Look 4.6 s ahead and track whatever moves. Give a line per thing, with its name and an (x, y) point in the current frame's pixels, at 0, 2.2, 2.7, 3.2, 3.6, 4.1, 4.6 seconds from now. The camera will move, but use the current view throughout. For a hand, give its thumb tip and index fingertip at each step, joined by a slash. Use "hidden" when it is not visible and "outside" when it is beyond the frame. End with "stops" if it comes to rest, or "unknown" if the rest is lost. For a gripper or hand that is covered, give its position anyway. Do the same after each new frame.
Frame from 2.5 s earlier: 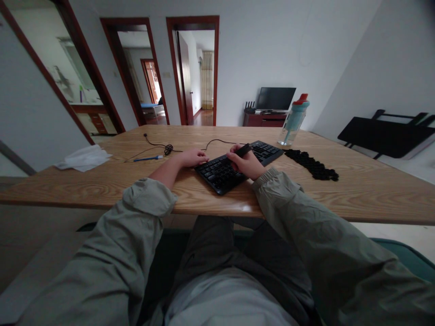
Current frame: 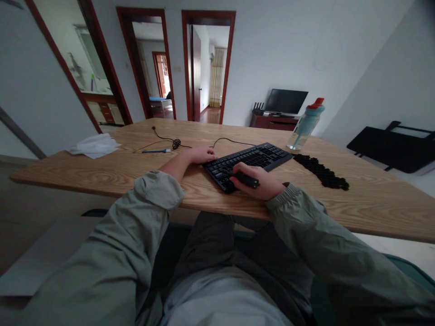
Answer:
black stick-shaped hand tool: (244, 178) (226, 144) (237, 141) (254, 148) (253, 154) (253, 153) (247, 154)
right hand: (234, 182)/(234, 177) (215, 152)/(218, 160) (225, 147)/(227, 156) (235, 144)/(235, 157) (231, 156)/(232, 156) (231, 158)/(234, 158) (229, 152)/(230, 163)

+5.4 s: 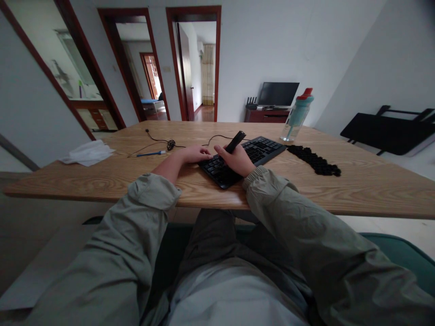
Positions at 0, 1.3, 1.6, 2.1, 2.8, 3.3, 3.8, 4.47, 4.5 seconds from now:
black stick-shaped hand tool: (232, 146) (230, 158) (230, 155) (237, 156) (229, 153) (220, 147) (222, 148) stops
right hand: (216, 147)/(221, 159) (213, 159)/(217, 162) (213, 157)/(217, 161) (219, 157)/(217, 157) (213, 157)/(217, 163) (209, 157)/(218, 160) (213, 162)/(216, 163) (210, 158)/(215, 163) (209, 158)/(215, 163)

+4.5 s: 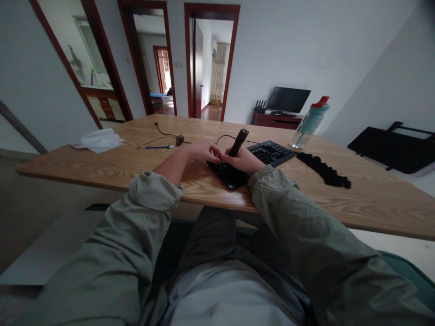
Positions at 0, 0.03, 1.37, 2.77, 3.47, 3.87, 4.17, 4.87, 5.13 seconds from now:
black stick-shaped hand tool: (236, 147) (236, 147) (234, 141) (245, 159) (259, 154) (260, 151) (255, 147) stops
left hand: (218, 161)/(221, 161) (218, 163)/(222, 162) (218, 165)/(222, 164) (222, 166)/(223, 165) (223, 153)/(223, 152) (224, 158)/(223, 158) (222, 161)/(222, 160) stops
right hand: (220, 157)/(225, 162) (220, 156)/(225, 162) (222, 134)/(226, 146) (230, 162)/(233, 162) (244, 153)/(245, 153) (246, 149)/(247, 151) (249, 144)/(248, 147) (249, 144)/(248, 153) (248, 144)/(249, 152)

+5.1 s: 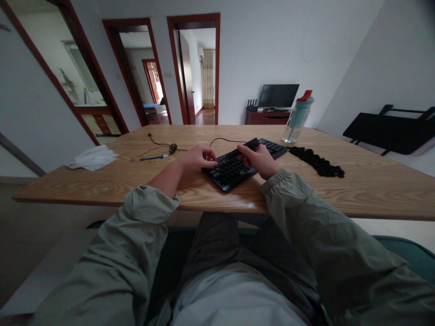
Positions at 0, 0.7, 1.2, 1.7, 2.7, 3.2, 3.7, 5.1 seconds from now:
black stick-shaped hand tool: (244, 149) (240, 149) (240, 148) (245, 151) (247, 153) (244, 157) (241, 169) (232, 159)
left hand: (216, 166)/(214, 164) (215, 158)/(215, 157) (214, 155)/(214, 155) (213, 155)/(213, 155) (218, 168)/(217, 166) (217, 171)/(220, 171) (219, 173)/(214, 171) (209, 167)/(213, 166)
right hand: (237, 146)/(239, 154) (233, 152)/(232, 147) (235, 147)/(233, 146) (238, 152)/(238, 150) (239, 159)/(236, 157) (238, 161)/(234, 157) (235, 174)/(234, 171) (220, 168)/(222, 170)

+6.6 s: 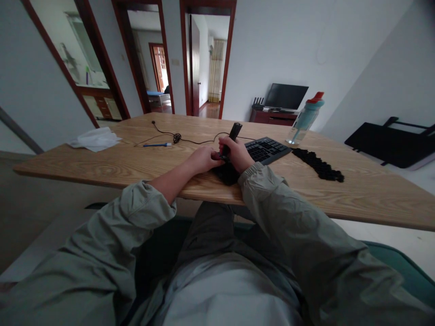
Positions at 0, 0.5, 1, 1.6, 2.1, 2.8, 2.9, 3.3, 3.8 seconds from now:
black wired keyboard: (249, 158) (248, 157) (248, 160) (245, 159) (246, 152) (240, 146) stops
black stick-shaped hand tool: (230, 140) (229, 139) (238, 140) (285, 132) (316, 144) (292, 154) (277, 163) (253, 168) (246, 166)
left hand: (223, 163)/(219, 165) (210, 154)/(211, 154) (212, 158)/(217, 158) (227, 169)/(226, 161) (229, 172)/(233, 165) (219, 149)/(222, 145) (227, 147)/(229, 142) (250, 163)/(241, 162) (246, 166)/(239, 168)
right hand: (219, 138)/(223, 145) (217, 140)/(222, 147) (229, 139)/(229, 143) (270, 127)/(273, 136) (308, 136)/(293, 146) (275, 153)/(276, 152) (268, 162)/(266, 155) (255, 163)/(245, 152) (251, 162)/(252, 150)

